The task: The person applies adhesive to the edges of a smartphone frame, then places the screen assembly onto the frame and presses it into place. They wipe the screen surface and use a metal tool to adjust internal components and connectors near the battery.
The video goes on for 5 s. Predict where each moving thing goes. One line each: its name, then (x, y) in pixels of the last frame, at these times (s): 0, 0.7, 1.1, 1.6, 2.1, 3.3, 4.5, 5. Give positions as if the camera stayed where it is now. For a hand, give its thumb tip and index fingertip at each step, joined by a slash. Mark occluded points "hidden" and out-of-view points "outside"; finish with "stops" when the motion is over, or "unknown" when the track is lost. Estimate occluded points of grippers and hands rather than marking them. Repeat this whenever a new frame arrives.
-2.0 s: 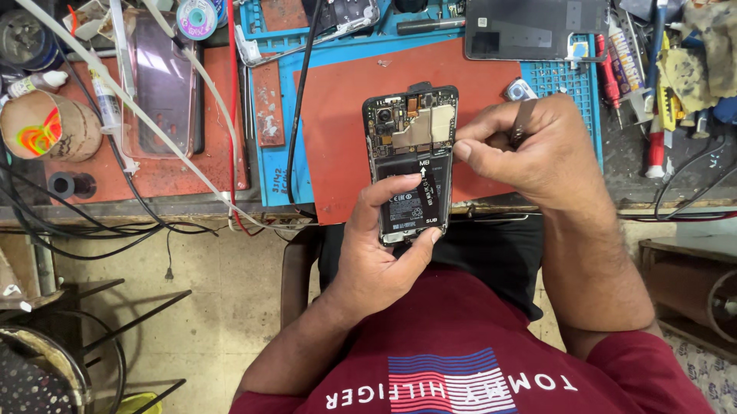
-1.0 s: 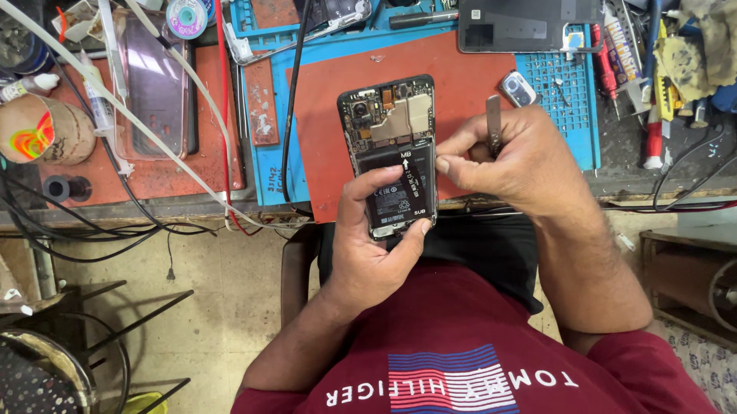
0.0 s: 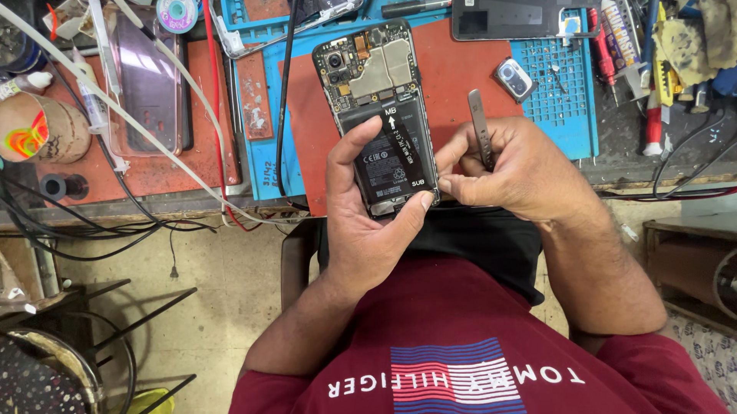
opened smartphone: (378, 121) (363, 114) (371, 111) (371, 113) (372, 103) (402, 97) stops
metal tweezers: (483, 138) (491, 135) (490, 136) (485, 138) (497, 132) (526, 165) (519, 168) (515, 173)
left hand: (423, 197)/(378, 132) (427, 184)/(363, 126) (430, 183)/(371, 125) (429, 183)/(374, 127) (417, 191)/(369, 120) (411, 185)/(378, 91) (416, 184)/(376, 110) (414, 184)/(374, 102)
right hand: (448, 187)/(442, 174) (443, 174)/(438, 163) (445, 178)/(444, 165) (444, 182)/(446, 168) (447, 176)/(449, 157) (484, 176)/(525, 149) (473, 170)/(517, 153) (470, 178)/(510, 160)

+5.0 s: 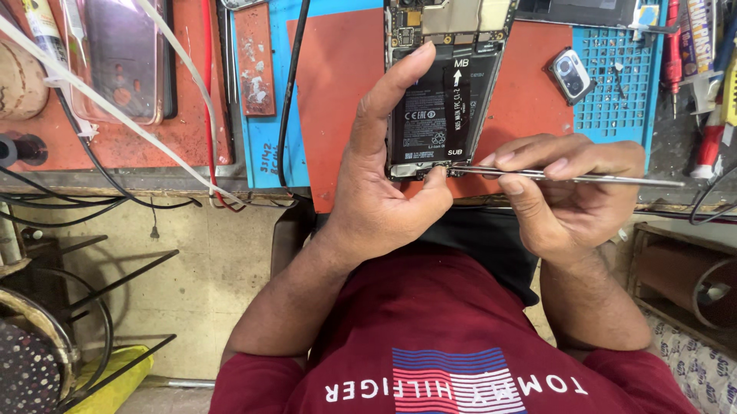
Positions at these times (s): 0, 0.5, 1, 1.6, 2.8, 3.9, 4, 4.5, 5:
opened smartphone: (444, 71) (432, 55) (430, 53) (431, 54) (430, 55) (424, 33) (430, 37) (444, 168) (452, 214)
metal tweezers: (564, 176) (539, 215) (537, 216) (538, 214) (531, 211) (566, 97) (571, 88) stops
left hand: (443, 175)/(414, 72) (440, 160)/(405, 46) (437, 161)/(402, 47) (440, 161)/(402, 46) (438, 159)/(404, 52) (438, 154)/(383, 23) (444, 158)/(373, 27) (434, 211)/(440, 147) (456, 222)/(463, 187)
right hand: (508, 174)/(561, 160) (483, 197)/(528, 208) (480, 198)/(523, 209) (481, 194)/(525, 204) (476, 192)/(516, 202) (566, 108)/(573, 93) (546, 121)/(562, 89) (489, 215)/(481, 191) (492, 201)/(487, 172)

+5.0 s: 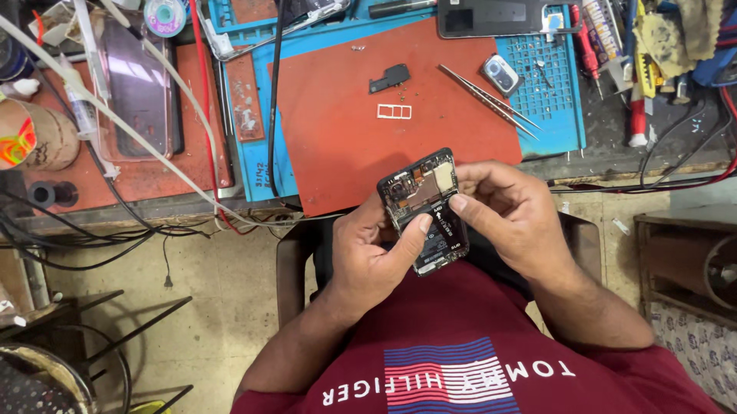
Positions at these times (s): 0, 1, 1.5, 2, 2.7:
opened smartphone: (424, 215) (394, 154) (387, 112) (372, 100) (367, 98)
left hand: (425, 220)/(427, 189) (305, 162)/(335, 57) (377, 114)/(354, 89) (377, 102)/(350, 81) (367, 97)/(344, 73)
right hand: (458, 201)/(450, 177) (447, 148)/(415, 141) (414, 116)/(400, 100) (433, 125)/(421, 104) (429, 120)/(418, 102)

